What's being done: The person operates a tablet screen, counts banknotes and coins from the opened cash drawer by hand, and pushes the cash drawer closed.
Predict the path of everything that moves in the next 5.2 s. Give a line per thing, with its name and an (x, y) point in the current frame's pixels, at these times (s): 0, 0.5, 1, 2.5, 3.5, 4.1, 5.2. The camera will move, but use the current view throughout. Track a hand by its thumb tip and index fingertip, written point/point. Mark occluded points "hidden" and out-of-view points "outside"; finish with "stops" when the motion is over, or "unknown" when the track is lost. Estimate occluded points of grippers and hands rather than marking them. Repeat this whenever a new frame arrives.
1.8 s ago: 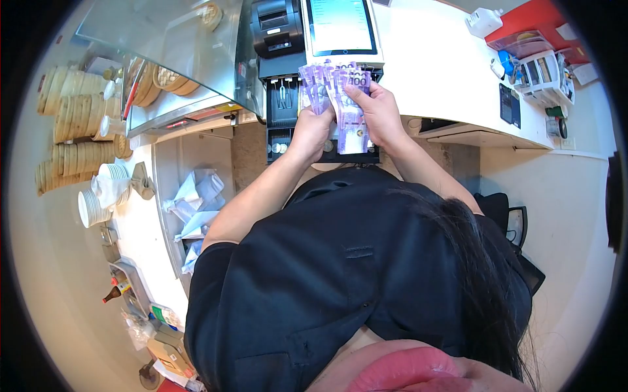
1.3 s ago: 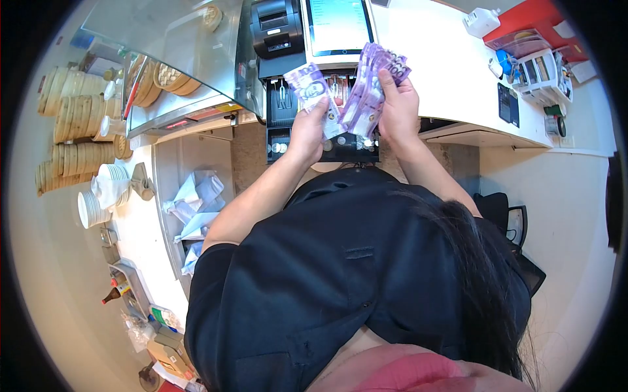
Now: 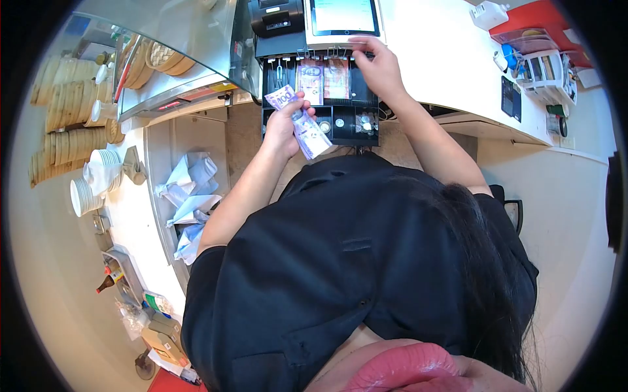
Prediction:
bunch of purple banknotes: (301, 123) (306, 125) (322, 128) (276, 130) hidden hidden (269, 129)
bunch of red banknotes: (337, 78) (334, 78) (324, 89) (255, 111) (228, 166) (234, 152) (208, 125)
left hand: (300, 100)/(302, 94) (302, 104)/(307, 99) (306, 87)/(326, 88) (254, 95)/(263, 89) (226, 149)/(233, 139) (246, 142)/(254, 129) (262, 121)/(269, 113)
right hand: (353, 56)/(346, 51) (338, 80)/(340, 80) (347, 116)/(349, 110) (353, 92)/(349, 87) (280, 121)/(278, 117) (258, 156)/(253, 148) (303, 83)/(301, 71)

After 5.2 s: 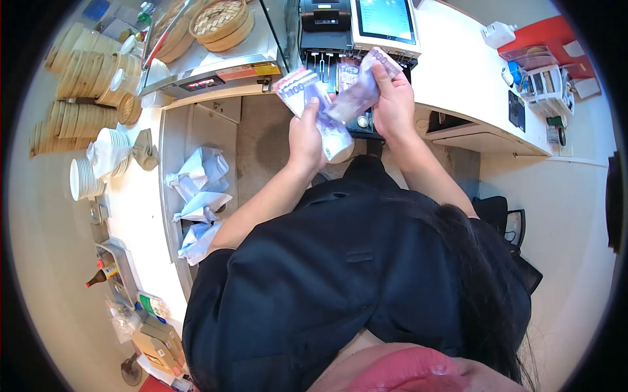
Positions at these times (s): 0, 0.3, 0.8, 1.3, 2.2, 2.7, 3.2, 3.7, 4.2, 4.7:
bunch of purple banknotes: (329, 106) (332, 114) (344, 113) (366, 102) (434, 101) (442, 110) (426, 116) (418, 106) (413, 106) (423, 100)
bunch of red banknotes: (290, 77) (289, 78) (301, 72) (338, 65) (404, 61) (413, 67) (405, 75) (392, 65) stops
left hand: (324, 97)/(329, 92) (325, 101)/(324, 93) (334, 103)/(340, 97) (359, 97)/(365, 96) (431, 98)/(431, 87) (439, 97)/(433, 88) (432, 109)/(427, 102) (422, 98)/(417, 94) (421, 97)/(413, 91) (414, 97)/(414, 91)
right hand: (370, 67)/(365, 58) (340, 97)/(340, 81) (381, 84)/(375, 76) (392, 93)/(388, 82) (445, 89)/(436, 80) (457, 95)/(448, 86) (435, 101)/(428, 104) (437, 89)/(431, 85) (447, 79)/(436, 74) (444, 82)/(434, 78)

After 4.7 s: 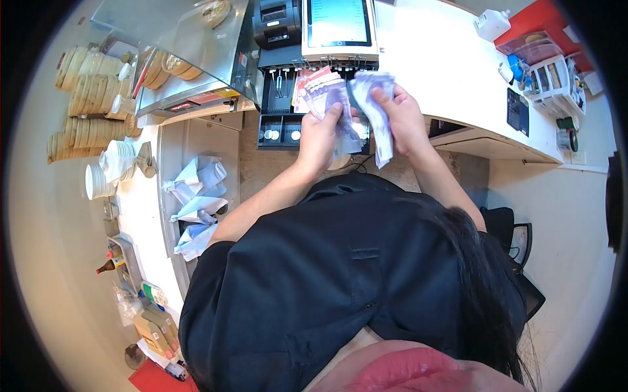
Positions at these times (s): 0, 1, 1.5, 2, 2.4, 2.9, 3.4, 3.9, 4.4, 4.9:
bunch of purple banknotes: (358, 110) (363, 130) (356, 126) (360, 115) (362, 116) (362, 138) (330, 148) (256, 157) (261, 152) (248, 160)
bunch of red banknotes: (318, 76) (318, 97) (318, 99) (316, 99) (328, 102) (334, 115) (305, 126) (237, 134) (232, 151) (230, 146)
left hand: (345, 108)/(350, 101) (348, 114)/(350, 106) (345, 114)/(348, 110) (336, 107)/(340, 108) (342, 111)/(344, 109) (345, 127)/(353, 124) (311, 143)/(320, 154) (243, 142)/(249, 139) (227, 144)/(236, 135) (234, 145)/(243, 136)
right hand: (380, 85)/(373, 82) (359, 112)/(355, 103) (357, 99)/(353, 94) (371, 89)/(365, 84) (369, 85)/(365, 74) (359, 117)/(353, 117) (326, 126)/(322, 125) (253, 135)/(252, 130) (263, 132)/(263, 127) (249, 142)/(252, 137)

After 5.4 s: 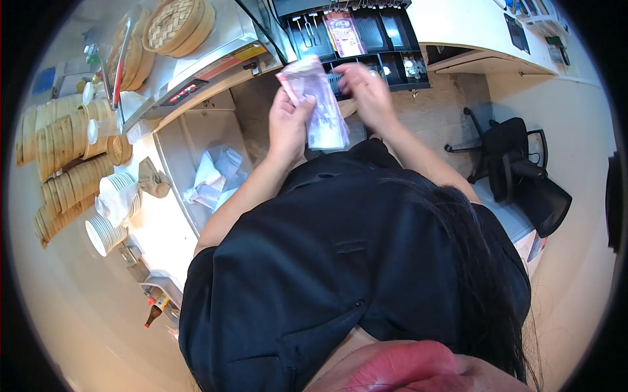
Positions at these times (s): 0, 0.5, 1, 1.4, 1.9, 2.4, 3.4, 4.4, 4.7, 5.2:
bunch of purple banknotes: (319, 104) (284, 90) (283, 98) (285, 101) (293, 122) (333, 119) (345, 117) (339, 117) (284, 129) (290, 134)
bunch of red banknotes: (287, 86) (287, 89) (287, 97) (294, 101) (299, 120) (339, 106) (326, 78) (311, 81) (250, 86) (255, 89)
handful of gold-rimmed coins: (367, 72) (360, 67) (353, 61) hidden hidden hidden (326, 63) (308, 72) (246, 71) (252, 74)
left hand: (312, 98)/(304, 80) (275, 82)/(275, 60) (276, 93)/(272, 78) (278, 97)/(273, 83) (281, 101)/(295, 82) (303, 66)/(355, 79) (333, 71)/(328, 60) (310, 71)/(310, 66) (239, 73)/(233, 60) (244, 79)/(239, 64)
right hand: (344, 75)/(336, 76) (374, 70)/(372, 69) (356, 48)/(342, 53) (317, 86)/(316, 77) (331, 52)/(332, 52) (335, 82)/(328, 78) (364, 64)/(349, 59) (371, 41)/(362, 38) (370, 61)/(366, 58) (350, 76)/(348, 76)

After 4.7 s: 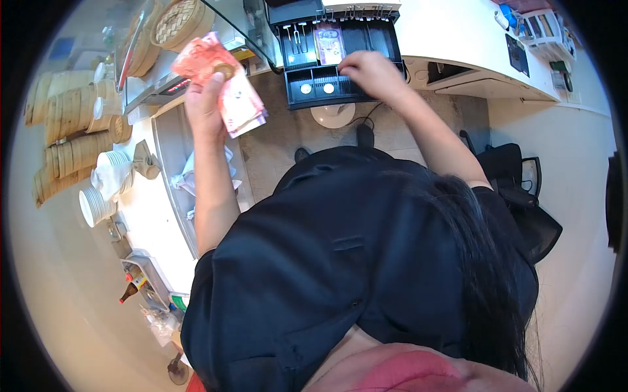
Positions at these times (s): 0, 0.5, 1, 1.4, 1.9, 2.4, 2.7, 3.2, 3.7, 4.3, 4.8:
bunch of purple banknotes: (250, 125) (256, 130) (252, 131) (257, 129) (270, 127) (279, 126) (280, 127) (279, 126) (289, 128) (291, 130) (318, 129)
bunch of red banknotes: (226, 85) (230, 88) (226, 90) (233, 87) (249, 82) (262, 80) (262, 82) (258, 82) (271, 81) (277, 82) (311, 84)
handful of gold-rimmed coins: (224, 73) (229, 75) (223, 78) (231, 75) (248, 69) (262, 69) (262, 70) (258, 72) (272, 71) (279, 73) (313, 75)
silver coin: (329, 88) (318, 87) (306, 86) hidden hidden hidden hidden hidden hidden hidden hidden
left hand: (217, 74)/(215, 62) (221, 79)/(220, 66) (216, 81)/(214, 71) (224, 78)/(221, 67) (240, 74)/(237, 62) (253, 71)/(250, 59) (254, 73)/(250, 59) (250, 72)/(248, 62) (265, 72)/(263, 59) (272, 74)/(271, 64) (309, 75)/(312, 71)
right hand: (344, 69)/(342, 67) (328, 83)/(327, 83) (310, 83)/(305, 77) (304, 88)/(303, 89) (299, 87)/(298, 89) (299, 88)/(297, 88) (294, 93)/(294, 91) (347, 78)/(345, 75) (376, 65)/(372, 62) (370, 80)/(370, 81) (337, 72)/(331, 63)

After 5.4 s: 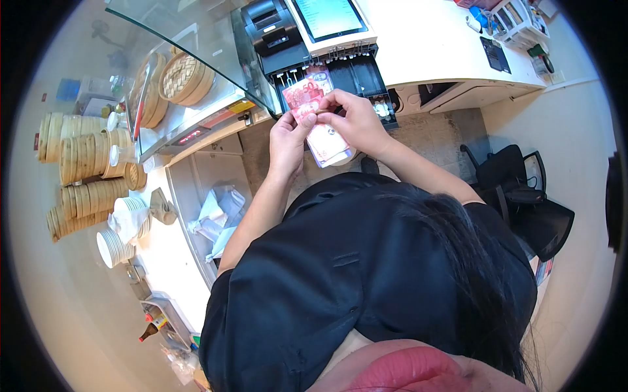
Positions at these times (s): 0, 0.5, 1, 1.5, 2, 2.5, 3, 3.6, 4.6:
bunch of purple banknotes: (337, 159) (283, 145) (293, 148) (291, 162) hidden hidden hidden hidden hidden
bunch of red banknotes: (317, 121) (256, 124) (266, 128) (267, 132) (292, 110) (291, 118) (300, 127) (322, 134) (346, 82)
handful of gold-rimmed coins: (316, 112) (339, 99) (334, 107) (329, 113) (331, 117) (329, 116) (349, 116) hidden hidden
left hand: (311, 114)/(311, 107) (246, 117)/(257, 101) (259, 124)/(262, 108) (266, 119)/(274, 108) (316, 113)/(304, 95) (306, 111)/(303, 103) (296, 117)/(308, 108) (320, 127)/(313, 113) (315, 131)/(317, 118)
right hand: (323, 117)/(320, 106) (351, 96)/(336, 91) (338, 96)/(326, 96) (341, 95)/(319, 101) (344, 96)/(320, 105) (342, 98)/(321, 106) (341, 99)/(329, 106) (323, 115)/(318, 122) (344, 70)/(351, 73)

